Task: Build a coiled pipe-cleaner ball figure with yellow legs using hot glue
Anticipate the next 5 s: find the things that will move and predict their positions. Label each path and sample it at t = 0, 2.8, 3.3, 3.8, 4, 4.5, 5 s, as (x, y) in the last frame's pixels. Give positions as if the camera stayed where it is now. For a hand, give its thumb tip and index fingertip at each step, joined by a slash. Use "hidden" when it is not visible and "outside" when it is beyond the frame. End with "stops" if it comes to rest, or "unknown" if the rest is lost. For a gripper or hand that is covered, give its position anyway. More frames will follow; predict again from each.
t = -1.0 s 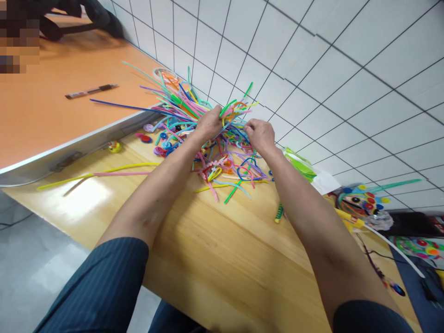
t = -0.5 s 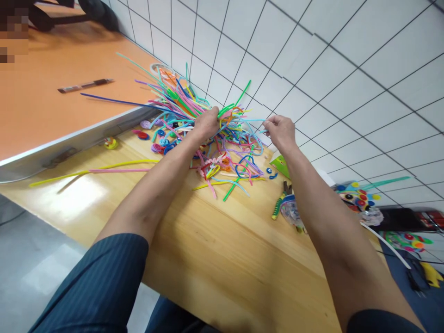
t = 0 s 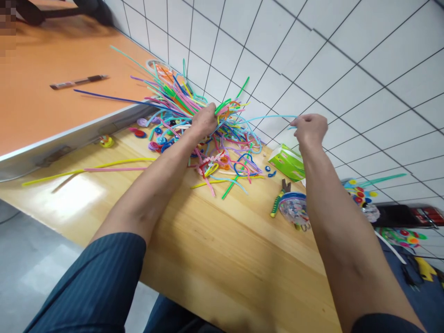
light blue pipe cleaners: (272, 117) (243, 111) (359, 123) (279, 233) (274, 252) stops
right hand: (296, 122)/(290, 121) (246, 127)/(244, 128) (325, 140)/(327, 142) (305, 250)/(306, 259) (313, 266)/(302, 257) (258, 143)/(259, 141) (268, 138)/(265, 140)

